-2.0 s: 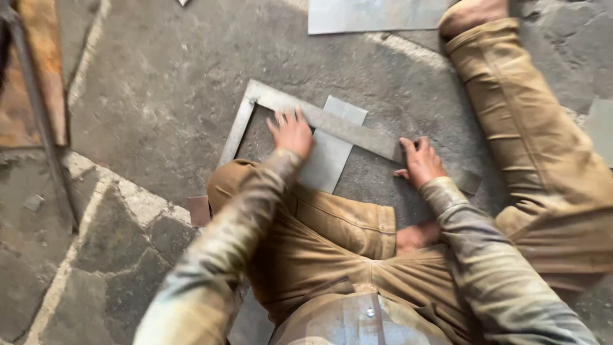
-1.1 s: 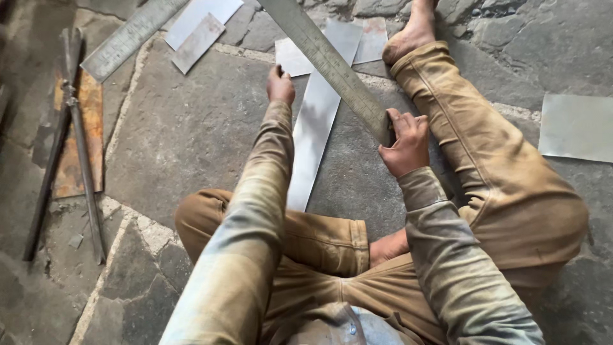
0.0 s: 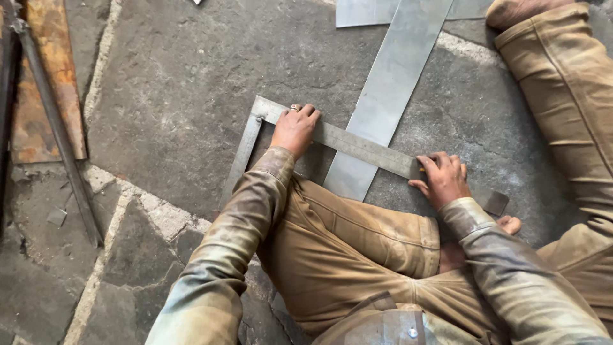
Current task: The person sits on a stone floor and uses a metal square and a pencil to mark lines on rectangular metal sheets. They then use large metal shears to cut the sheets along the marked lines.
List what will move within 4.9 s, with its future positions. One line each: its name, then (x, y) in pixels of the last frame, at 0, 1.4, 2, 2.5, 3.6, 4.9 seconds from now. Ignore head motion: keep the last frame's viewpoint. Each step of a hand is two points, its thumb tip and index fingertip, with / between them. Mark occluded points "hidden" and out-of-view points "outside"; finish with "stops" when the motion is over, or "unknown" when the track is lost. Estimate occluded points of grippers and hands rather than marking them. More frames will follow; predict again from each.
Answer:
L-shaped metal square: (345, 142) (358, 137) (358, 141) (355, 137) (407, 33) (334, 78)
long metal strip: (393, 81) (393, 81) (393, 81) (393, 81) (386, 104) (252, 111)
short marking pencil: (421, 170) (385, 132) (400, 109) (381, 131) hidden hidden
left hand: (309, 141)/(316, 116) (340, 136)/(334, 85) (339, 136)/(333, 85) (337, 136)/(332, 86) (384, 158)/(333, 122) (260, 135)/(279, 117)
right hand: (410, 184)/(420, 158) (385, 136)/(385, 130) (398, 109)/(398, 107) (381, 135)/(380, 131) (458, 149)/(482, 109) (441, 185)/(445, 150)

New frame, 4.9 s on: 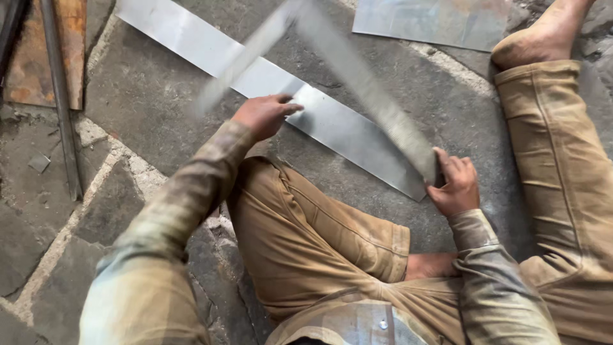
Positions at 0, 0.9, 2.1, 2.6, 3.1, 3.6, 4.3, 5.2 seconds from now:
L-shaped metal square: (350, 69) (324, 138) (347, 146) (351, 151) (345, 153) (355, 147) (306, 108) (361, 145)
long metal strip: (273, 84) (299, 87) stops
short marking pencil: hidden hidden hidden hidden hidden hidden (338, 95) (402, 132)
left hand: (275, 110)/(295, 97) (244, 107)/(254, 89) (270, 107)/(274, 89) (285, 119)/(290, 93) (282, 119)/(286, 95) (339, 138)/(313, 119) (366, 143)/(319, 113) (356, 134)/(304, 98)
right hand: (429, 181)/(437, 147) (418, 202)/(425, 177) (439, 215)/(434, 196) (445, 232)/(447, 213) (437, 231)/(439, 212) (438, 211)/(436, 201) (347, 101)/(337, 89) (408, 139)/(400, 136)

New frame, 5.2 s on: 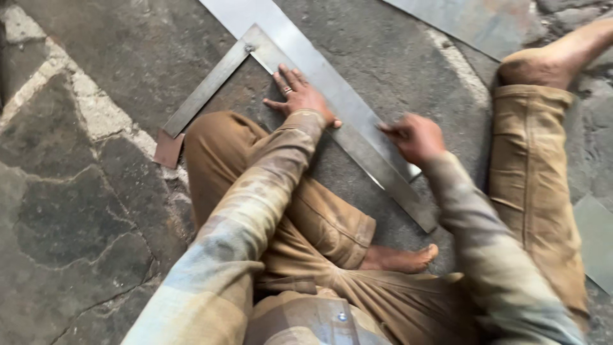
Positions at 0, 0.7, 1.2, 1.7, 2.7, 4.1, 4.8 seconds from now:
L-shaped metal square: (343, 136) (357, 138) (365, 131) (362, 132) (363, 117) (374, 125) (372, 124)
short marking pencil: (386, 129) hidden hidden hidden (435, 159) (413, 142) (398, 128)
left hand: (340, 123)/(291, 66) (334, 128)/(311, 80) (314, 108)/(327, 87) (316, 112)/(326, 86) (345, 119)/(334, 99) (360, 127)/(352, 109) (357, 130)/(353, 111)
right hand: (390, 139)/(382, 133) (449, 209)/(458, 192) (444, 211)/(459, 188) (444, 213)/(459, 191) (434, 164)/(437, 157) (413, 145)/(415, 138) (399, 132)/(400, 126)

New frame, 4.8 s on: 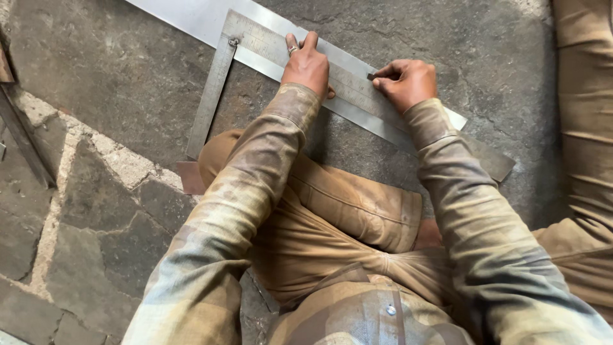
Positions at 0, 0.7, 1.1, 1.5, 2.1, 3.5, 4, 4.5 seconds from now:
L-shaped metal square: (343, 81) (346, 83) (346, 76) (329, 100) (334, 110) (350, 102) stops
short marking pencil: (375, 76) (412, 104) (433, 121) (454, 137) (454, 132) (447, 116) (448, 111) (424, 102)
left hand: (328, 96)/(316, 75) (330, 94)/(318, 75) (301, 98)/(309, 41) (280, 103)/(278, 65) (276, 109)/(279, 78) (309, 100)/(304, 63) (316, 96)/(309, 57) (318, 94)/(313, 61)
right hand: (377, 81)/(378, 72) (404, 56)/(400, 63) (428, 163)/(464, 114) (450, 149)/(470, 109) (446, 152)/(456, 122) (446, 125)/(448, 111) (450, 113)/(452, 106) (425, 107)/(428, 99)

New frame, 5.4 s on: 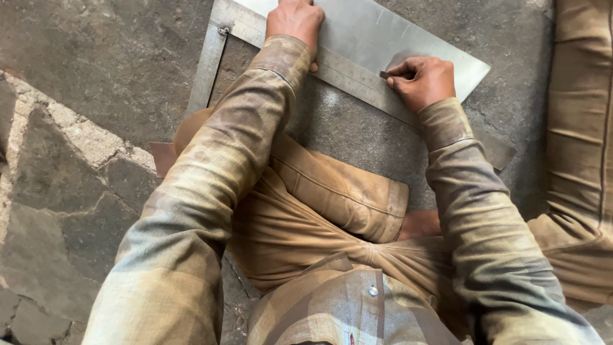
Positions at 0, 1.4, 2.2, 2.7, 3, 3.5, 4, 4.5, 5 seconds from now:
L-shaped metal square: (340, 74) (346, 77) outside outside outside outside (366, 14) (372, 4) (365, 7)
long metal strip: (350, 29) (350, 29) outside (193, 53) (118, 160) (301, 116) (333, 66) stops
short marking pencil: (389, 74) (423, 48) hidden hidden hidden hidden (445, 118) (445, 105) (442, 107)
left hand: (305, 61)/(312, 23) (307, 69)/(314, 31) (322, 4)/outside (317, 79)/(279, 64) (286, 67)/(252, 77) (267, 108)/(244, 108) (310, 11)/outside (330, 1)/outside (335, 0)/outside
right hand: (390, 76)/(392, 69) (427, 58)/(430, 56) (456, 161)/(488, 126) (528, 155)/(574, 121) (503, 133)/(551, 92) (444, 130)/(470, 89) (422, 132)/(450, 88) (427, 115)/(454, 77) (427, 112)/(448, 79)

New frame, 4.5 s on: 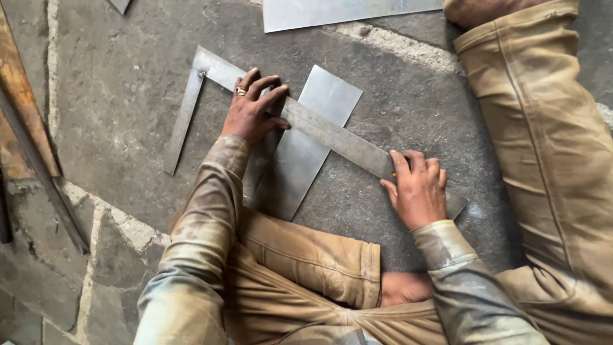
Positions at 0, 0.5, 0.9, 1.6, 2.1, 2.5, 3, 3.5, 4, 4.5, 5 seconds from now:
L-shaped metal square: (311, 123) (313, 121) (311, 122) (318, 116) (317, 119) (318, 119) (318, 119) (314, 107) (325, 112) (314, 132) (319, 126)
short marking pencil: (395, 174) (396, 175) (397, 176) (400, 174) (399, 173) (400, 173) (396, 170) (327, 88) (353, 107) hidden hidden
left hand: (286, 126)/(286, 89) (290, 124)/(293, 92) (293, 126)/(294, 97) (295, 121)/(293, 86) (296, 122)/(293, 89) (294, 121)/(292, 90) (297, 124)/(291, 90) (321, 120)/(291, 77) (322, 119)/(291, 79) (297, 136)/(297, 101) (306, 135)/(301, 99)
right hand: (384, 185)/(394, 153) (390, 179)/(396, 151) (388, 180)/(394, 153) (393, 175)/(399, 145) (393, 177)/(398, 149) (392, 175)/(398, 147) (392, 174)/(397, 145) (337, 95)/(325, 85) (363, 111)/(352, 107) (376, 179)/(384, 150) (385, 181)/(396, 153)

